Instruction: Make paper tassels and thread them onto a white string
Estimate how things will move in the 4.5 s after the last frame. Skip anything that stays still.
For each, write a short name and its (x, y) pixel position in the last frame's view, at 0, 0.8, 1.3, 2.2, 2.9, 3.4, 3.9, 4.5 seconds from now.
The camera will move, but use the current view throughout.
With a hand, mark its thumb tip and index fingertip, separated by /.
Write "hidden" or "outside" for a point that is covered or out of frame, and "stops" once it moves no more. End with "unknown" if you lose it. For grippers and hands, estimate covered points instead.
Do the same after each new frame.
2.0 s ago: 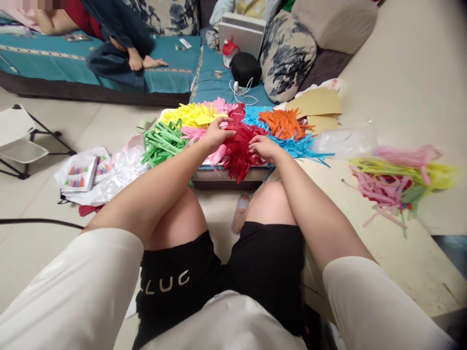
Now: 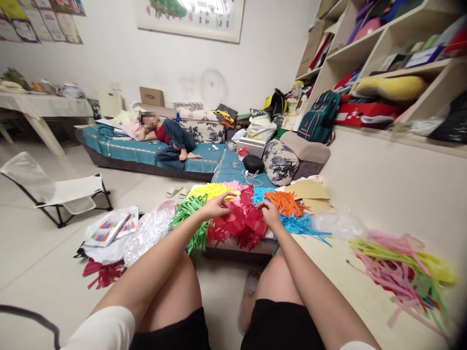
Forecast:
red fringed tissue paper sheet: (232, 220) (250, 249) (246, 247) (259, 232) (334, 300) (343, 325) (347, 341) (348, 339)
left hand: (230, 215)/(236, 199) (257, 244)/(253, 226) (246, 229)/(242, 215) (252, 234)/(250, 233) (311, 277)/(312, 274) (315, 328)/(331, 313) (329, 329)/(328, 328) (323, 315)/(317, 315)
right hand: (260, 210)/(255, 210) (257, 239)/(257, 239) (248, 245)/(249, 227) (269, 227)/(270, 239) (341, 301)/(350, 315) outside outside outside

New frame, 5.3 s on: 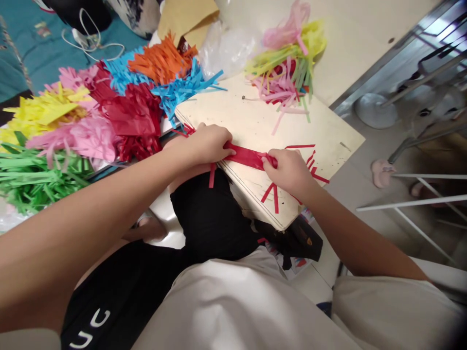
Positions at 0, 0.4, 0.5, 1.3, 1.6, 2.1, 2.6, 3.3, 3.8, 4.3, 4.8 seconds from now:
red fringed tissue paper sheet: (248, 157) (250, 156) (250, 156) (255, 157) (256, 158) (252, 157) (248, 158) (255, 166) (251, 166) stops
left hand: (230, 151)/(225, 151) (257, 186)/(258, 165) (258, 188)/(256, 162) (258, 186)/(252, 158) (258, 189)/(251, 159) (254, 189)/(251, 164) (224, 177)/(240, 161) (233, 174)/(247, 168) (236, 169)/(241, 174) (232, 159)/(230, 161) (235, 158)/(229, 158)
right hand: (265, 159)/(273, 167) (264, 159)/(270, 168) (264, 159)/(270, 168) (270, 157)/(276, 165) (278, 154)/(282, 162) (256, 188)/(247, 170) (263, 184)/(258, 168) (341, 148)/(336, 158) (259, 177)/(258, 176) (268, 161)/(275, 170) (269, 160)/(272, 170)

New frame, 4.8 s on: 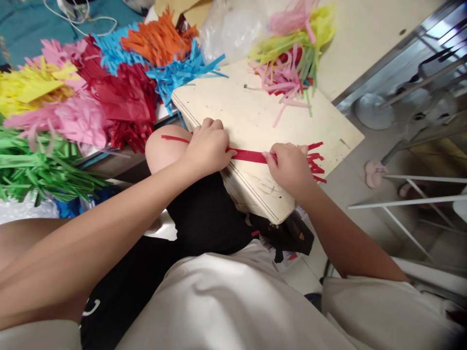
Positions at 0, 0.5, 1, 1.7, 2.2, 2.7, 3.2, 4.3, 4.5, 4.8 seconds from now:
left hand: (234, 150)/(228, 149) (233, 151)/(229, 146) (236, 159)/(235, 159) (232, 150)/(235, 158) (230, 147)/(230, 151) (234, 146)/(231, 149) (237, 148)/(236, 153) (232, 147)/(233, 150) (233, 147)/(236, 148) (234, 151)/(235, 150)
right hand: (269, 153)/(272, 163) (269, 152)/(269, 162) (267, 157)/(259, 161) (268, 156)/(266, 163) (271, 153)/(275, 162) (270, 152)/(273, 161) (272, 153)/(263, 158) stops

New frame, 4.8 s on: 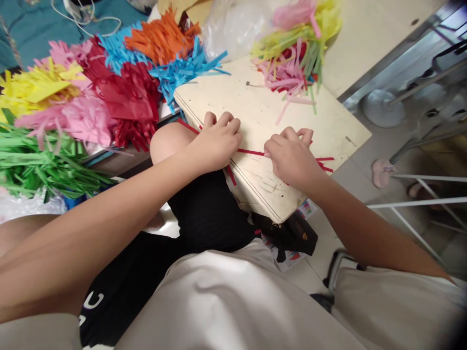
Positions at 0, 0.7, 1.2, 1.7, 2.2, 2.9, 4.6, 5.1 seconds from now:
red fringed tissue paper sheet: (252, 152) (250, 152) (250, 151) (257, 150) (264, 163) (224, 159) (49, 148) (52, 156)
left hand: (235, 150)/(237, 148) (233, 150)/(232, 146) (234, 146)/(233, 144) (245, 148)/(245, 155) (250, 165)/(257, 166) (205, 149)/(210, 158) outside (14, 122)/(9, 114)
right hand: (270, 155)/(263, 156) (270, 151)/(273, 159) (271, 151)/(266, 155) (262, 150)/(261, 155) (265, 167)/(268, 174) (219, 159)/(236, 165) outside outside/(0, 94)

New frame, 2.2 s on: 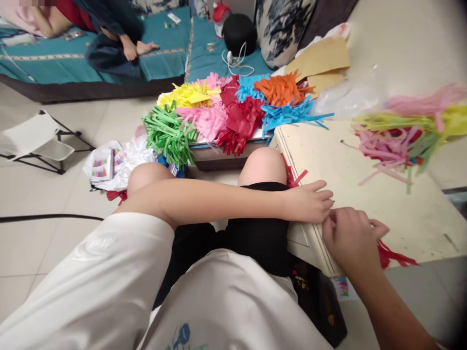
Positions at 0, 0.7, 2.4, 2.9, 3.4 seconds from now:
red fringed tissue paper sheet: (331, 214) (309, 195) (210, 139) (205, 142) (200, 147)
left hand: (318, 209)/(320, 212) (297, 181)/(295, 188) (206, 112)/(200, 113) (208, 121)/(203, 115) (200, 129)/(202, 122)
right hand: (330, 218)/(329, 225) (307, 194)/(315, 204) (193, 107)/(207, 105) (193, 107)/(207, 105) (195, 108)/(208, 114)

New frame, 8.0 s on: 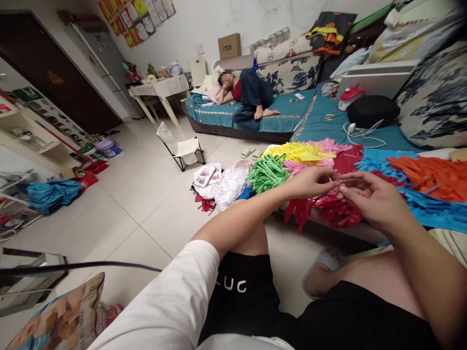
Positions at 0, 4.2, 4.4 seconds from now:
red fringed tissue paper sheet: (320, 202) (336, 205) (334, 207)

